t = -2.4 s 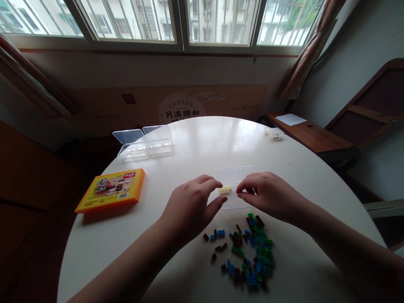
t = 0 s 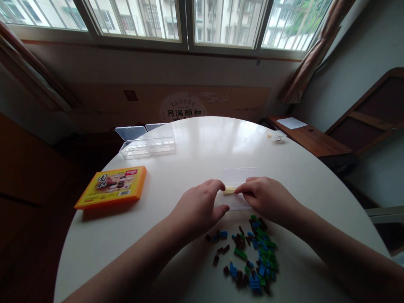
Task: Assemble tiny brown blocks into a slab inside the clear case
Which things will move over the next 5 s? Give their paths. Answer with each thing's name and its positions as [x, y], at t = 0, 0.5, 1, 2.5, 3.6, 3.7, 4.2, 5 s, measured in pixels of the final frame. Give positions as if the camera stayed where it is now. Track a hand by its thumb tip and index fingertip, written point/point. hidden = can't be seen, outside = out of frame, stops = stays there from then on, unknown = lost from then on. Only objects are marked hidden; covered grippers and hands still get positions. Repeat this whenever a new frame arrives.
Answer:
left hand: [227, 208]/[225, 193] [227, 208]/[225, 194] [226, 208]/[223, 197] [226, 208]/[222, 197] [213, 215]/[199, 215] [213, 214]/[199, 215] [217, 204]/[203, 206] [238, 206]/[226, 209]
right hand: [244, 192]/[234, 194] [244, 192]/[235, 194] [245, 192]/[235, 193] [242, 192]/[234, 194] [247, 260]/[259, 272] [245, 259]/[258, 271] [238, 248]/[238, 257] [242, 204]/[240, 209]

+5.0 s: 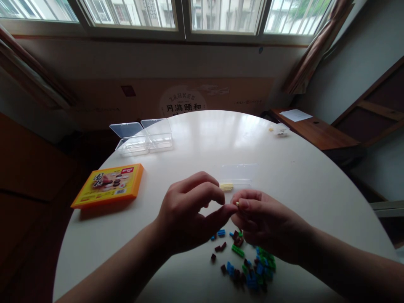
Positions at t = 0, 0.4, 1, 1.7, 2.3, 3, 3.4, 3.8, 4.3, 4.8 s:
left hand: [233, 207]/[220, 210] [232, 210]/[238, 212] [230, 206]/[237, 210] [228, 210]/[237, 214] [220, 192]/[221, 193] [221, 196]/[219, 195] [220, 198]/[220, 196] stops
right hand: [238, 205]/[236, 210] [240, 209]/[237, 211] [241, 209]/[237, 208] [241, 214]/[236, 209] [245, 192]/[243, 194] [241, 192]/[238, 193] [239, 190]/[236, 193] [238, 189]/[235, 192] [237, 187]/[234, 190] [236, 185]/[234, 189]

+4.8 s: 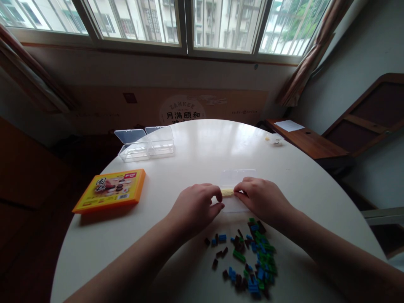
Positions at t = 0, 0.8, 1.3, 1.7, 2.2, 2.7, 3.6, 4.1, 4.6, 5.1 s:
clear plastic case with yellow blocks: [237, 197] [237, 197] [237, 197] [237, 197] [237, 197] [239, 195] [234, 196] [235, 197] [246, 192] [292, 166]
pale yellow block slab: [227, 193] [228, 193] [227, 192] [228, 192] [229, 192] [229, 192] [230, 190] [229, 191] [237, 187] [283, 161]
left hand: [222, 205]/[221, 204] [222, 205]/[221, 205] [221, 205]/[221, 205] [221, 205]/[221, 205] [216, 191]/[212, 187] [229, 195]/[229, 174] [226, 209]/[228, 197] [226, 208]/[227, 196] [203, 171]/[205, 165] [207, 171]/[207, 167]
right hand: [237, 191]/[235, 195] [237, 191]/[235, 195] [238, 193]/[236, 198] [238, 194]/[235, 197] [261, 178]/[251, 169] [250, 178]/[241, 178] [248, 210]/[247, 207] [248, 212]/[240, 204] [256, 207]/[246, 198] [298, 168]/[292, 164]

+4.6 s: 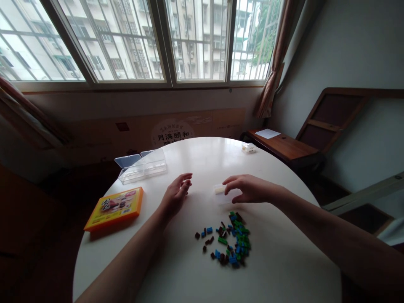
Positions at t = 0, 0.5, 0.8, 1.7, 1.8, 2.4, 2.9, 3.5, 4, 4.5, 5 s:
clear plastic case with yellow blocks: [227, 194] [264, 168] [261, 158] [256, 153] stops
pale yellow block slab: [220, 190] [258, 166] [254, 157] hidden hidden hidden hidden hidden hidden hidden hidden
left hand: [191, 181]/[193, 176] [194, 181]/[195, 178] [193, 180]/[195, 179] [193, 180]/[195, 180] [193, 181]/[195, 180] [194, 183]/[196, 180] [195, 183]/[196, 180] [198, 191]/[199, 186] [200, 191]/[198, 181] [201, 183]/[199, 177] [200, 186]/[199, 179]
right hand: [235, 204]/[227, 198] [269, 169]/[264, 167] [268, 159]/[263, 157] [260, 156]/[255, 153] [259, 157]/[255, 153] [259, 157]/[254, 153] [259, 157]/[254, 152] [245, 165]/[240, 154] [229, 172]/[229, 164] [229, 170]/[229, 163] unknown

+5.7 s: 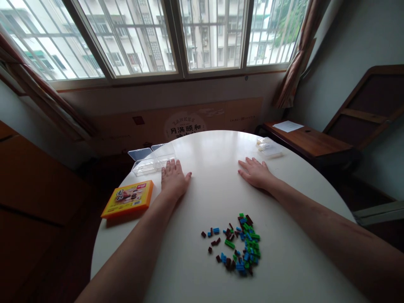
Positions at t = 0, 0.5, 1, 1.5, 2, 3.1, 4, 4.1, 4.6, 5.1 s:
clear hinged plastic case: [164, 157] [164, 157] [169, 156] [192, 160] [223, 181] [224, 194] stops
tiny brown block: [249, 220] [249, 220] [249, 220] [249, 220] [249, 220] [249, 220] [249, 220] [249, 220] [250, 219] [235, 200]
left hand: [189, 172]/[178, 161] [185, 170]/[173, 162] [189, 171]/[178, 161] [213, 184]/[211, 172] [231, 201]/[244, 194] [221, 192]/[226, 187] [196, 174]/[188, 184] [194, 172]/[187, 183] [196, 168]/[190, 177] [184, 176]/[187, 174]

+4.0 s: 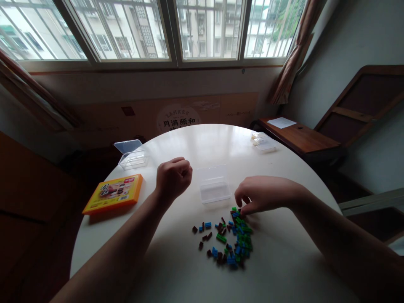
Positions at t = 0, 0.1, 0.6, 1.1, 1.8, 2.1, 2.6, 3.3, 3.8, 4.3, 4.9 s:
tiny brown block: [242, 213] [242, 213] [242, 213] [228, 195] [219, 190] [219, 189] [207, 190] stops
left hand: [187, 168]/[178, 179] [186, 166]/[177, 177] [187, 162]/[181, 171] [175, 170]/[178, 168] [181, 177]/[186, 177] [195, 183]/[197, 183] [206, 186]/[206, 186] stops
right hand: [243, 214]/[242, 211] [244, 215]/[241, 211] [246, 217]/[242, 214] [232, 198]/[233, 194] [221, 191]/[221, 191] [221, 190]/[218, 190] [214, 189]/[204, 189] stops

